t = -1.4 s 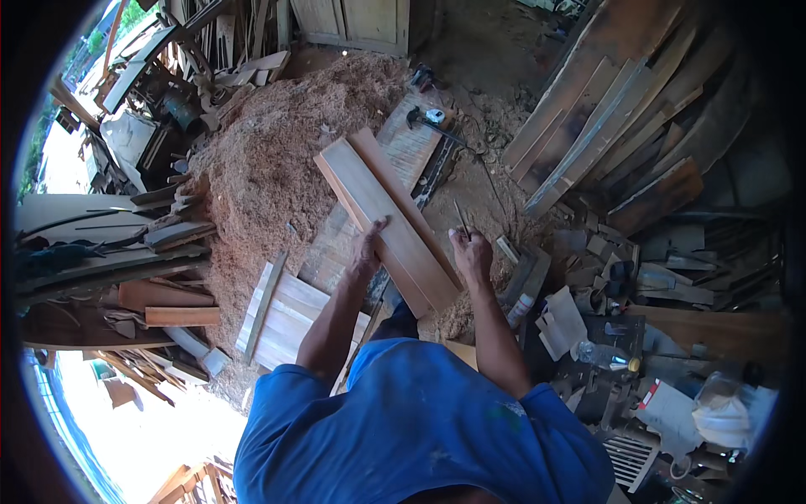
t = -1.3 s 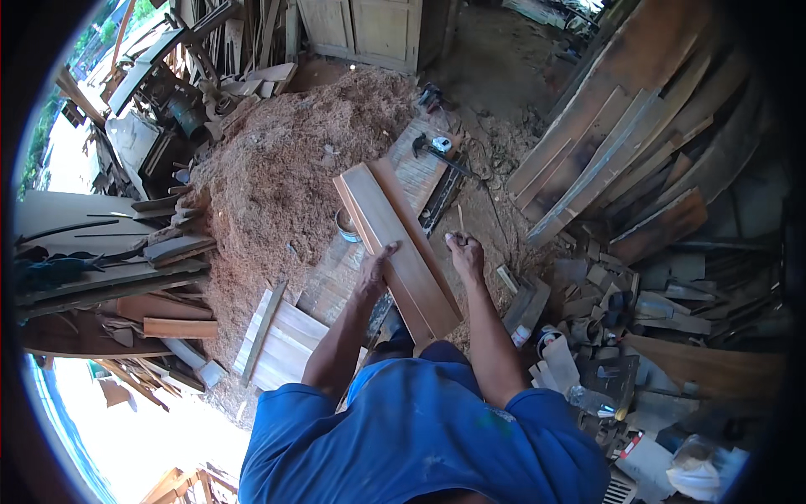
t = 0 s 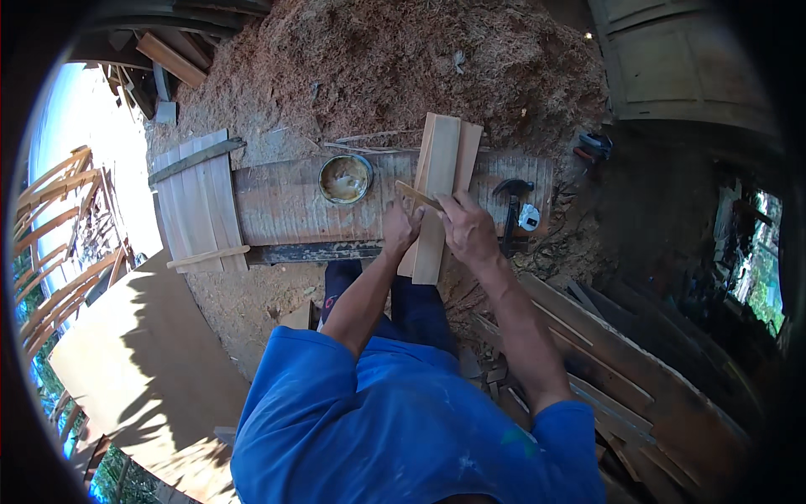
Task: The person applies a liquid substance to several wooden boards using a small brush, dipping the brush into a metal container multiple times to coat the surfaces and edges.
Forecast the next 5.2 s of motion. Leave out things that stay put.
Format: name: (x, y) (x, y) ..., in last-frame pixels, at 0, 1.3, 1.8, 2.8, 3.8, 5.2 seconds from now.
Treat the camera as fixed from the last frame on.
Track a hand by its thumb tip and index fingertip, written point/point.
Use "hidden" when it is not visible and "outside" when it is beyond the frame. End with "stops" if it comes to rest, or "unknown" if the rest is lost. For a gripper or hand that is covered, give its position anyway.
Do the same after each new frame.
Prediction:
flat wooden glue applicator: (419, 197) (361, 178) (374, 185) (398, 184) (328, 164) (309, 51)
narrow pale wooden board: (436, 199) (424, 201) (445, 189) (250, 302) (222, 264) (163, 313)
wide wooden board: (418, 183) (436, 208) stops
left hand: (420, 213)/(398, 195) (376, 198)/(332, 178) (454, 256)/(427, 236) (274, 327)/(263, 319) (244, 290)/(257, 295) (207, 337)/(230, 313)
right hand: (443, 214)/(441, 200) (384, 185)/(376, 176) (388, 190)/(381, 182) (394, 192)/(394, 180) (348, 181)/(342, 162) (348, 70)/(341, 49)

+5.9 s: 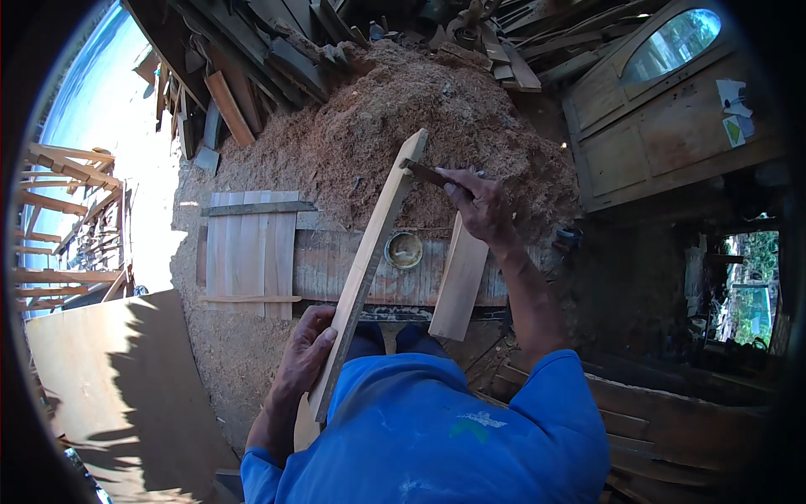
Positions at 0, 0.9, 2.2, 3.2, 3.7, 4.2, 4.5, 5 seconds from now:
flat wooden glue applicator: (426, 173) (413, 208) (448, 222) (441, 228) (443, 255) (439, 281) (416, 286) (433, 314)
narrow pale wooden board: (365, 265) (375, 242) (414, 237) (417, 235) (426, 233) (414, 222) (402, 223) (395, 216)
left hand: (334, 330)/(338, 317) (347, 305)/(358, 290) (383, 290)/(388, 278) (397, 282)/(398, 268) (407, 272)/(412, 263) (393, 257)/(398, 247) (381, 257)/(390, 245) (374, 256)/(377, 241)
right hand: (448, 187)/(440, 170) (438, 227)/(430, 213) (467, 253)/(459, 229) (476, 242)/(464, 221) (476, 274)/(466, 251) (460, 301)/(455, 288) (449, 311)/(438, 297) (464, 319)/(451, 311)

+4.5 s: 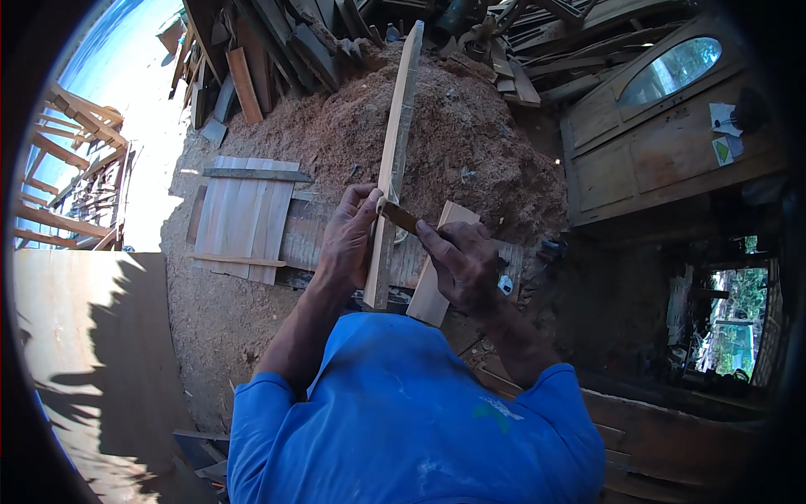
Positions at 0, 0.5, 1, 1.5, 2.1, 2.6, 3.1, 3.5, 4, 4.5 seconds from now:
flat wooden glue applicator: (399, 217) (412, 247) (414, 175) (412, 219) (389, 251) (377, 188) (371, 223) (377, 244) (443, 269) (411, 227)
narrow pale wooden board: (393, 164) (389, 154) (390, 157) (389, 169) (351, 179) (222, 195) (211, 215) (210, 215) (201, 210) (201, 210)
left hand: (371, 190)/(380, 185) (366, 185)/(370, 177) (368, 192)/(375, 188) (373, 193)/(377, 197) (337, 187)/(344, 193) (217, 225)/(213, 223) (198, 239)/(196, 238) (196, 241)/(195, 239) (325, 289)/(326, 288) (431, 321)/(414, 325)
right hand: (427, 248)/(418, 225) (440, 253)/(429, 247) (442, 197)/(433, 180) (445, 229)/(432, 210) (422, 251)/(405, 238) (384, 202)/(381, 197) (374, 226)/(376, 224) (381, 249)/(382, 247) (450, 277)/(453, 270) (424, 231)/(424, 230)

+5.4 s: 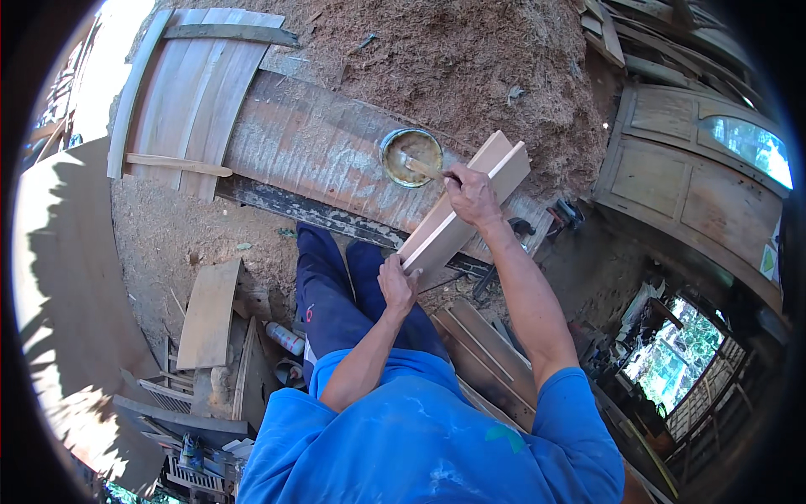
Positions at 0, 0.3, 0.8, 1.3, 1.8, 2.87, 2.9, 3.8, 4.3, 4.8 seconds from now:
flat wooden glue applicator: (423, 169) (421, 177) (441, 183) (431, 192) (439, 192) (464, 140) (459, 125) (219, 75) (220, 63) (222, 61)
wide wooden board: (463, 214) (471, 227) (362, 339) (184, 293) (159, 159) (99, 168) (98, 169) (65, 160) stops
left hand: (414, 273)/(400, 264) (430, 282)/(418, 272) (288, 343)/(276, 322) (112, 398)/(111, 371) (107, 271)/(104, 243) (111, 268)/(100, 244) (112, 266)/(102, 243) (115, 266)/(104, 246) (117, 272)/(107, 252) (118, 274)/(107, 255)
right hand: (448, 181)/(446, 174) (441, 190)/(443, 188) (450, 201)/(451, 193) (435, 209)/(435, 195) (443, 213)/(448, 197) (472, 168)/(477, 155) (466, 152)/(471, 137) (237, 84)/(229, 75) (244, 71)/(234, 60) (242, 65)/(232, 63)

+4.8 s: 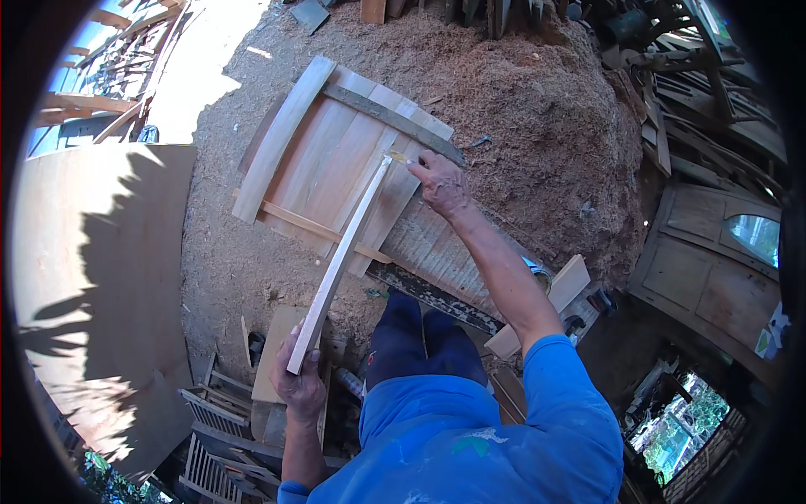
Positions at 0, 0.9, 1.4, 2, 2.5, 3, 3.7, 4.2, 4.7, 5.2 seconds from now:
flat wooden glue applicator: (401, 159) (402, 175) (379, 193) (398, 176) (389, 208) (376, 227) (388, 221) (395, 266) (405, 297) (414, 326)
wide wooden board: (336, 262) (346, 263) (345, 267) (350, 270) (357, 272) (362, 272) (364, 277) (381, 278) (389, 278) (390, 279)
left hand: (314, 351)/(296, 330) (321, 354)/(304, 334) (322, 354)/(305, 336) (330, 352)/(311, 335) (341, 350)/(325, 333) (352, 349)/(332, 334) (360, 347)/(339, 332) (380, 347)/(361, 332) (390, 340)/(372, 327) (388, 340)/(370, 325)
right hand: (423, 173)/(411, 165) (419, 183)/(413, 175) (402, 216)/(394, 201) (416, 185)/(412, 177) (411, 220)/(405, 208) (404, 249)/(395, 233) (415, 230)/(408, 218) (425, 277)/(415, 262) (435, 318)/(424, 301) (460, 335)/(441, 328)

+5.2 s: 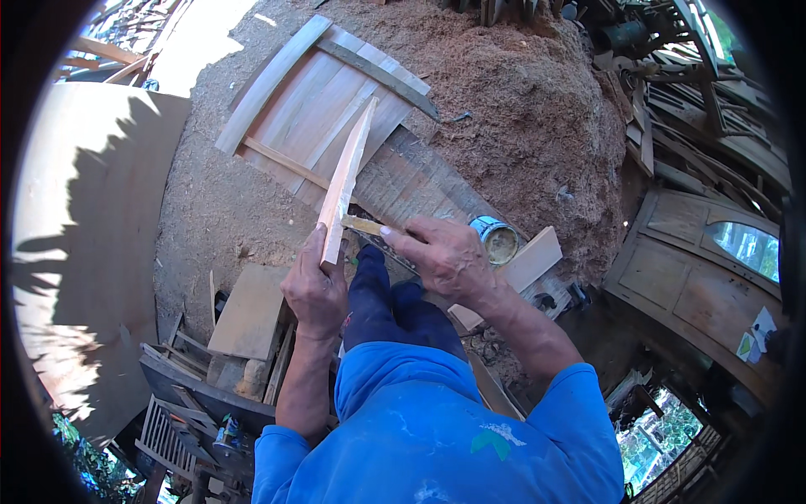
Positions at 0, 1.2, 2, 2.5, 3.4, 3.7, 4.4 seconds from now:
flat wooden glue applicator: (363, 226) (385, 231) (392, 238) (383, 166) (508, 269) (495, 263) (486, 253)
wide wooden board: (346, 180) (357, 177) (348, 173) (329, 196) (362, 154) (359, 148) (361, 143)
left hand: (337, 247)/(320, 224) (354, 236)/(342, 221) (343, 233)/(325, 220) (277, 271)/(276, 253) (299, 195)/(305, 170) (300, 189)/(291, 167) (302, 180)/(293, 157)
right hand: (410, 244)/(390, 229) (419, 251)/(408, 233) (414, 250)/(406, 225) (351, 184)/(372, 171) (515, 286)/(514, 278) (506, 278)/(505, 272) (488, 270)/(491, 262)

